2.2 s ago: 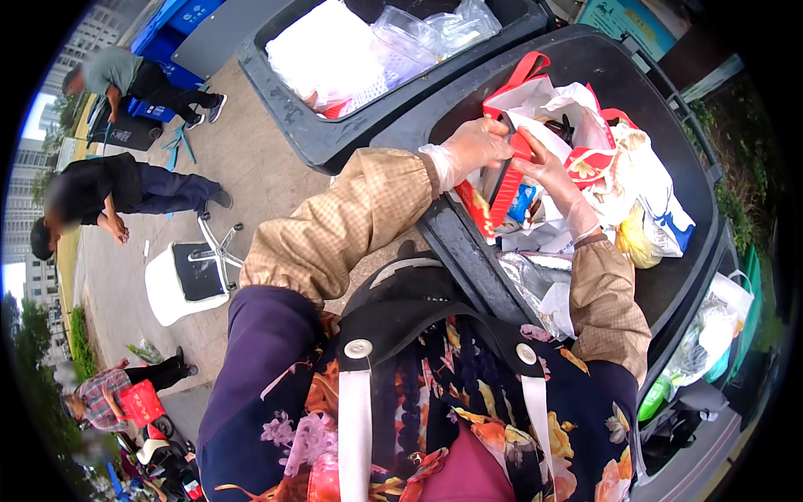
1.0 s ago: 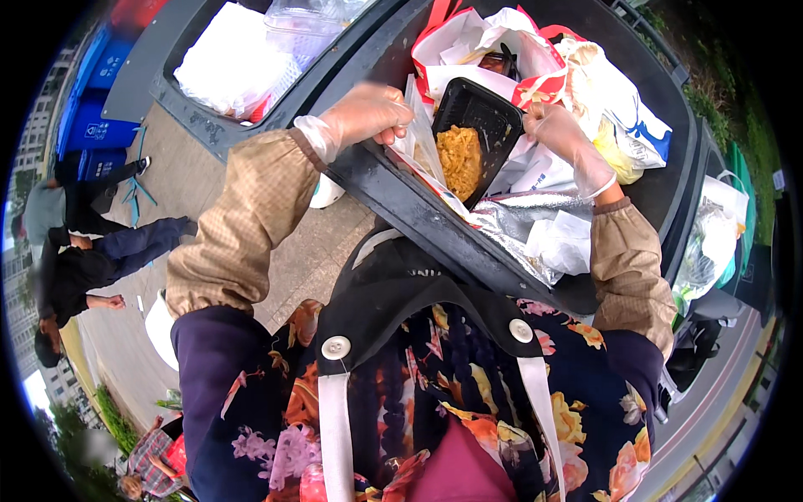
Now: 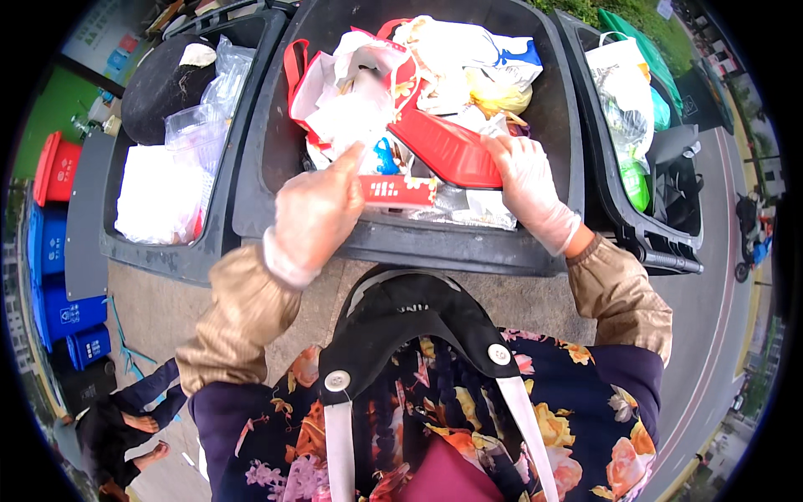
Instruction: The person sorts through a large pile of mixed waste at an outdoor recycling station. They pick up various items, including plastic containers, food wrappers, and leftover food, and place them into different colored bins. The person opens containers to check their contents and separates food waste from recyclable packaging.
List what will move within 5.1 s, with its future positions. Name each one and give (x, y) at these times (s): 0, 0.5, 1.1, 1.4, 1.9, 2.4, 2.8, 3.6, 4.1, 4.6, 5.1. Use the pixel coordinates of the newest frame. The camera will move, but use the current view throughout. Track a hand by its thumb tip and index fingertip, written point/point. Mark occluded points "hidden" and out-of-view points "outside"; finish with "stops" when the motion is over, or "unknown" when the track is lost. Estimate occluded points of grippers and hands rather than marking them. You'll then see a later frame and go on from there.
red and black plastic takeout tray: (445, 148) (533, 109) (484, 91) (395, 77) (286, 73) (246, 106) (219, 106) (206, 115) (207, 123) (200, 103) (200, 104)
clear plastic container lid: (358, 125) (355, 120) (403, 59) (318, 90) (262, 75) (242, 106) (218, 103) (205, 112) (206, 120) (199, 100) (195, 92)
left hand: (349, 177)/(361, 142) (360, 184)/(370, 149) (425, 125)/(431, 92) (383, 112)/(367, 94) (344, 104)/(327, 70) (169, 132)/(166, 120) (154, 134)/(173, 122) (164, 148)/(156, 139) (165, 156)/(164, 150) (158, 119)/(151, 134) (177, 97)/(159, 86)
right hand: (502, 160)/(483, 132) (579, 149)/(582, 121) (479, 81)/(470, 80) (400, 61)/(381, 74) (334, 62)/(328, 70) (292, 76)/(288, 85) (255, 79)/(255, 89) (262, 107)/(286, 94) (253, 105)/(270, 102) (374, 101)/(380, 101) (363, 111)/(371, 112)

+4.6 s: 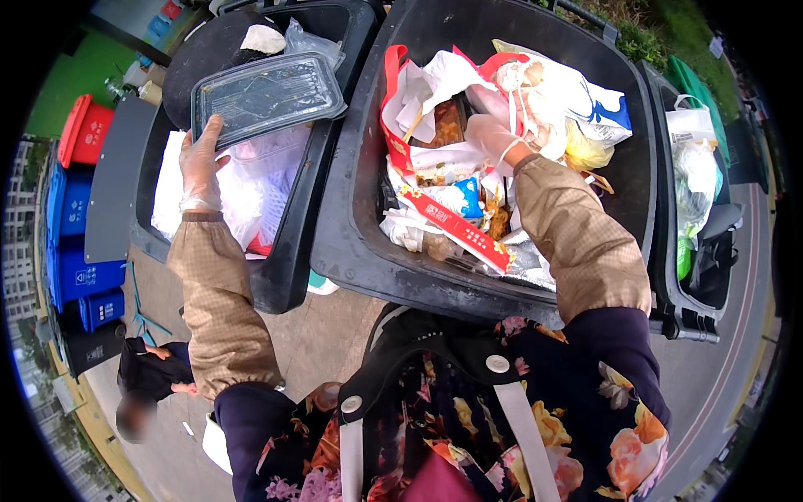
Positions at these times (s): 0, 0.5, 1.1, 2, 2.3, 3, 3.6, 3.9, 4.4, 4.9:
lidded takeout container of red sauce: (445, 123) (431, 128) (500, 165) (512, 218) (512, 216) (479, 221) (478, 221) (483, 227) (504, 242) (536, 243)
left hand: (216, 115)/(203, 127) (253, 104)/(226, 84) (505, 212)/(513, 186) (516, 208)/(521, 187) (511, 198)/(509, 191) (470, 195)/(465, 182) (464, 193)/(457, 188) (475, 197)/(476, 193) (500, 230)/(497, 232) (536, 266)/(533, 257)
right hand: (459, 127)/(464, 126) (445, 133)/(451, 136) (538, 149)/(539, 170) (520, 223)/(534, 173) (528, 208)/(539, 177) (480, 214)/(489, 174) (478, 211)/(484, 170) (491, 224)/(499, 184) (522, 238)/(523, 218) (529, 264)/(539, 281)

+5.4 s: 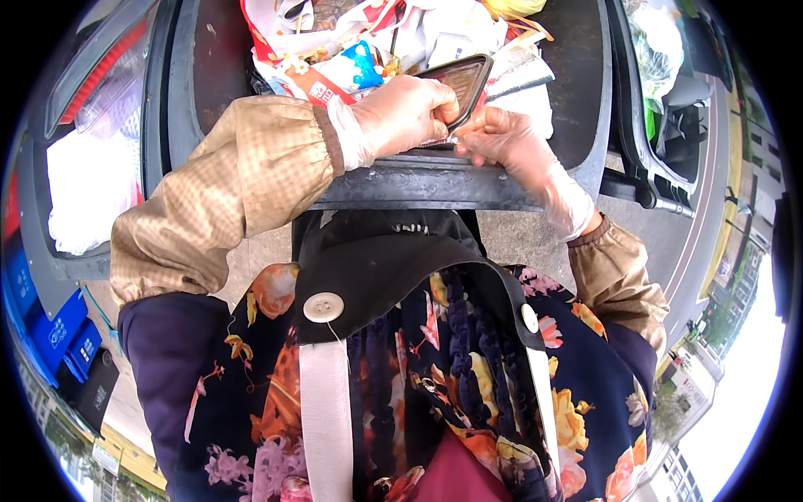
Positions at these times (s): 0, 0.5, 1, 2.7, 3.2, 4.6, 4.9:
lidded takeout container of red sauce: (452, 98) (449, 92) (447, 93) (433, 98) stops
red and black plastic takeout tray: hidden hidden hidden (336, 21) outside (523, 50) (519, 53)
clear plastic container lid: hidden hidden hidden hidden outside (508, 50) (505, 54)
red and white takeout bag: (314, 25) (314, 25) (314, 25) outside outside stops
left hand: (443, 129)/(443, 119) (443, 127)/(438, 119) (442, 130)/(439, 120) (338, 84)/(349, 67) (257, 90)/(268, 74) outside/(467, 0) outside
right hand: (463, 136)/(464, 141) (457, 138)/(461, 138) (454, 144)/(462, 145) outside outside (547, 96)/(555, 94) outside

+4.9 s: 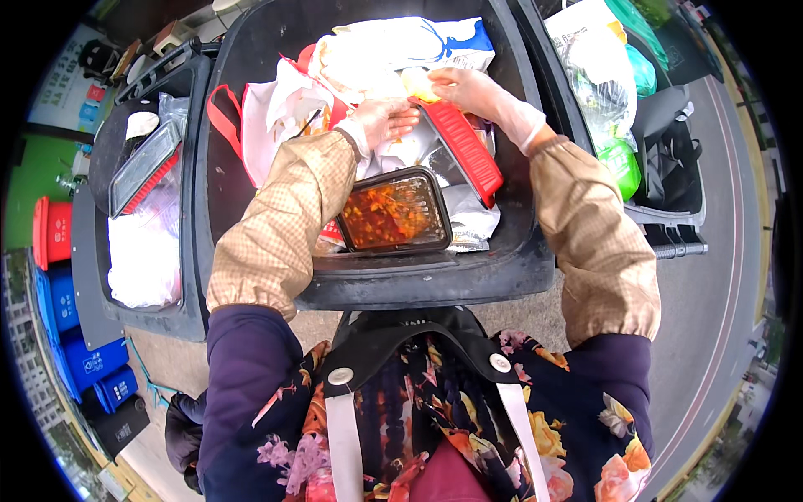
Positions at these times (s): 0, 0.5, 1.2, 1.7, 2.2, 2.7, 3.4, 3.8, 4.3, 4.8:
red and black plastic takeout tray: (463, 151) (472, 145) (492, 160) (497, 169) (531, 215) (549, 187) (534, 178) (529, 181) (541, 184) (648, 294)
clear plastic container lid: (450, 156) (460, 150) (477, 164) (479, 168) (526, 210) (581, 183) (548, 155) (397, 75) hidden hidden
left hand: (406, 103)/(412, 108) (418, 95)/(427, 100) (476, 89)/(476, 106) (525, 114)/(506, 128) (620, 223)/(609, 221) (662, 195)/(650, 187) (625, 84)/(607, 86) (416, 17)/(381, 36) (490, 200)/(500, 187) (611, 310)/(614, 281)
right hand: (433, 92)/(430, 81) (423, 84)/(433, 93) (467, 91)/(484, 107) (516, 114)/(516, 124) (622, 218)/(608, 212) (613, 222)/(603, 222) (601, 199)/(594, 206) (606, 215)/(597, 215) (597, 227)/(589, 219) (689, 345)/(670, 315)

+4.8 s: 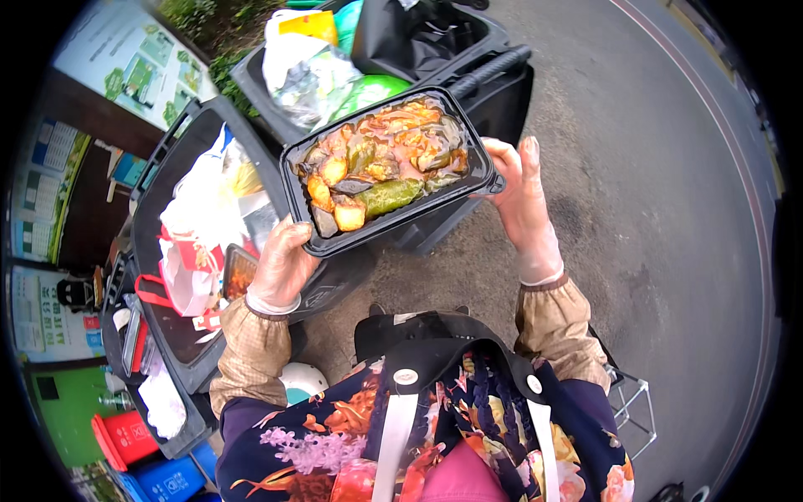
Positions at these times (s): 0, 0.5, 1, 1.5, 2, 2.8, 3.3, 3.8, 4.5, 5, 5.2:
red and black plastic takeout tray: (386, 169) (580, 125) (581, 45) outside outside outside outside outside (377, 1) outside outside
green wheelie bin lid: hidden outside outside outside outside outside outside (306, 23) (302, 23) outside outside
left hand: (306, 230)/(323, 202) (530, 137)/(537, 132) (580, 62)/(570, 55) (544, 6)/(536, 5) outside outside outside outside outside outside outside
right hand: (530, 142)/(473, 148) (615, 164)/(585, 152) (596, 68)/(586, 69) (552, 7)/(545, 10) outside outside outside outside outside outside outside

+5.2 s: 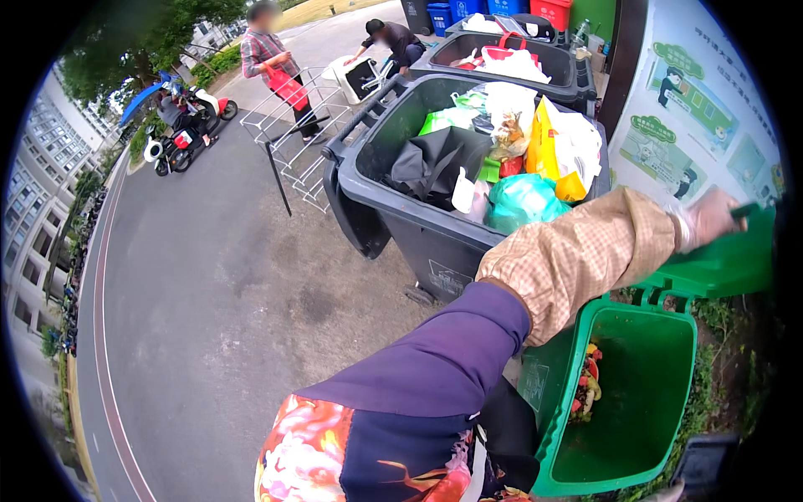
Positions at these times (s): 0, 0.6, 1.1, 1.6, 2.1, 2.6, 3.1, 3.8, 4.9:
red and black plastic takeout tray: (705, 467) outside (363, 185) (309, 158) (338, 123) (341, 84) (380, 62) (432, 28) (467, 26)
green wheelie bin lid: (721, 257) (646, 407) stops
left hand: (741, 236)/(738, 238) (455, 416)/(479, 419) (268, 220)/(294, 215) (271, 157)/(287, 160) (307, 117)/(320, 124) (317, 83)/(329, 85) (359, 57)/(368, 61) (414, 22)/(424, 26) (458, 15)/(459, 13)
right hand: (684, 481)/(683, 482) outside (332, 233)/(330, 235) (306, 177)/(306, 182) (332, 131)/(331, 135) (362, 56)/(374, 63) (485, 65)/(492, 70) (496, 54)/(501, 61) (470, 82)/(470, 90)

